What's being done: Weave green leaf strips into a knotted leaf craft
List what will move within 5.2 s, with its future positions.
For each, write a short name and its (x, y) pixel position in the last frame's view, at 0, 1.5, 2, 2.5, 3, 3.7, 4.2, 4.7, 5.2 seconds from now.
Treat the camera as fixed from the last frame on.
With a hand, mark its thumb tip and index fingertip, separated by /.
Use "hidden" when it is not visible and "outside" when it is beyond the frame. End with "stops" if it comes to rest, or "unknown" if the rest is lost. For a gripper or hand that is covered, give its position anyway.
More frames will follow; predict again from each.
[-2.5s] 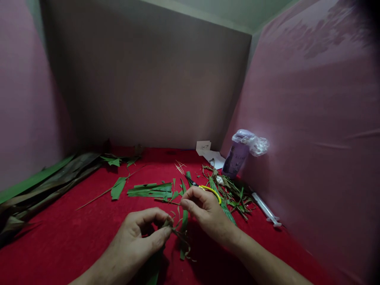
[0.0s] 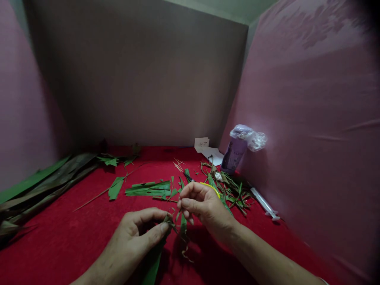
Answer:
left hand: (171, 225)/(174, 227) (172, 223)/(175, 224) (171, 224)/(175, 226) (171, 225)/(178, 224) (173, 223)/(179, 221) (171, 225)/(176, 225) (173, 224)/(179, 224) (171, 224)/(175, 223) (172, 224)/(177, 226)
right hand: (182, 201)/(184, 197) (179, 206)/(177, 205) (179, 197)/(184, 205) (178, 203)/(187, 206) (182, 194)/(179, 208) (176, 213)/(176, 209) (175, 213)/(176, 202) (172, 218)/(173, 214) (174, 213)/(177, 217)

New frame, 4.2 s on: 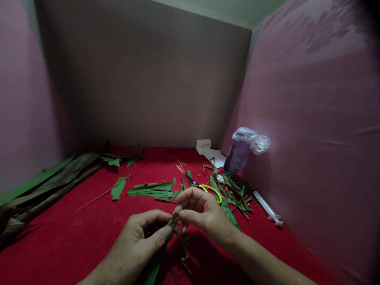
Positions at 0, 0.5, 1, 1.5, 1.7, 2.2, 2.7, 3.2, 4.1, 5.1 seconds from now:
knotted green leaf craft with thin strands: (172, 226) (172, 225) (172, 225) (173, 231) (168, 232) (167, 219) (168, 219) (168, 219) (169, 222) (169, 222)
left hand: (176, 226)/(182, 226) (174, 226)/(178, 225) (175, 226)/(180, 228) (175, 231)/(181, 236) (175, 230)/(180, 231) (171, 223)/(174, 214) (173, 220)/(174, 223) (173, 217)/(175, 215) (171, 220)/(169, 222) (172, 217)/(170, 220)
right hand: (178, 214)/(179, 203) (175, 220)/(176, 215) (177, 215)/(180, 218) (176, 219)/(175, 225) (176, 226)/(172, 233) (178, 229)/(168, 232) (173, 229)/(166, 235) (193, 201)/(187, 211) (180, 208)/(182, 218) (179, 211)/(182, 217)

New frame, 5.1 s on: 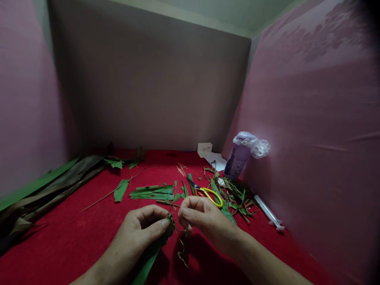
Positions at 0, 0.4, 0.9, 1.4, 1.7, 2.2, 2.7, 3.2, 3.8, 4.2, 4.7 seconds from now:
knotted green leaf craft with thin strands: (170, 224) (170, 225) (172, 227) (173, 227) (173, 227) (176, 229) (175, 233) (170, 234) (170, 235) (171, 237) (171, 239)
left hand: (173, 219)/(172, 222) (174, 222)/(172, 227) (175, 226)/(177, 233) (175, 228)/(178, 234) (176, 227)/(179, 234) (178, 228)/(180, 234) (178, 224)/(177, 235) (175, 222)/(171, 234) (175, 221)/(172, 234) (176, 223)/(173, 238) (174, 223)/(172, 238)
right hand: (180, 213)/(183, 219) (180, 219)/(179, 225) (180, 219)/(178, 224) (180, 219)/(178, 225) (182, 220)/(178, 218) (180, 219)/(177, 217) (180, 215)/(176, 217) (175, 221)/(174, 217) (174, 220)/(176, 220) (174, 222)/(176, 222) (176, 224)/(178, 227)

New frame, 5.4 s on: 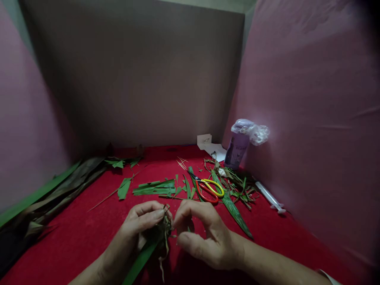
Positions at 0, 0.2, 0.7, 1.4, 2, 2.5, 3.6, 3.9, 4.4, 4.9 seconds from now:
knotted green leaf craft with thin strands: (165, 225) (165, 225) (166, 225) (167, 224) (170, 229) (172, 231) (174, 230) (175, 230) (176, 229) (176, 235)
left hand: (166, 211)/(166, 222) (166, 212)/(166, 222) (168, 211)/(168, 222) (169, 211)/(168, 224) (174, 218)/(175, 228) (176, 221)/(176, 231) (176, 220)/(174, 229) (177, 225)/(176, 235) (175, 224)/(179, 231) (178, 227)/(174, 237)
right hand: (179, 237)/(178, 235) (179, 229)/(181, 238) (185, 214)/(188, 224) (185, 210)/(179, 216) (180, 222)/(177, 226) (182, 219)/(176, 224) (179, 210)/(177, 216) (176, 220)/(176, 220) (181, 220)/(178, 222) (174, 216)/(179, 217)

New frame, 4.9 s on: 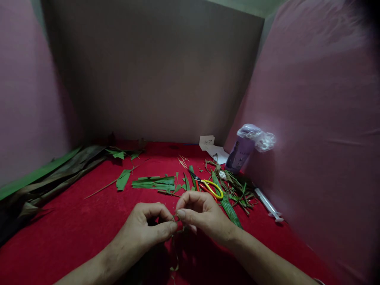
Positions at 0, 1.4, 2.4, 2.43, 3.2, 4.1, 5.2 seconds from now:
knotted green leaf craft with thin strands: (176, 232) (172, 245) (169, 227) (169, 226) (168, 214) stops
left hand: (178, 224)/(173, 234) (179, 234)/(171, 238) (175, 213)/(172, 229) (175, 212)/(173, 228) (171, 203)/(172, 213) (172, 206)/(173, 209) (174, 208)/(173, 214)
right hand: (176, 213)/(179, 214) (175, 226)/(177, 226) (180, 207)/(180, 213) (180, 206)/(180, 213) (185, 199)/(181, 212) (183, 206)/(181, 213) (179, 211)/(179, 217)

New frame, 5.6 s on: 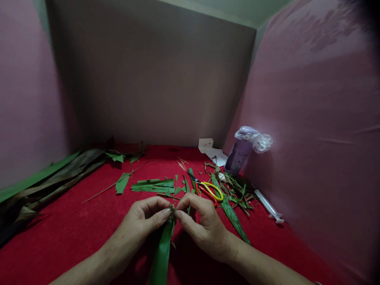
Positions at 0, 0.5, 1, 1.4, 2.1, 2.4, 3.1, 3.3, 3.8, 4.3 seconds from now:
knotted green leaf craft with thin strands: (171, 215) (172, 215) (180, 224) (179, 232) (173, 214) (171, 211) (173, 213) (173, 213) (171, 211) (170, 210)
left hand: (173, 210)/(172, 213) (177, 212)/(178, 215) (185, 220)/(187, 224) (188, 221)/(186, 230) (174, 207)/(177, 210) (172, 206)/(173, 207) (174, 209)/(175, 209) (174, 212)/(176, 213) (171, 206)/(173, 205) (174, 207)/(174, 207)
right hand: (178, 212)/(180, 219) (179, 213)/(174, 206) (183, 203)/(186, 207) (177, 215)/(177, 218) (181, 224)/(169, 229) (197, 202)/(190, 204) (184, 204)/(185, 211) (180, 209)/(184, 216) (179, 211)/(178, 205) (179, 210)/(181, 214)

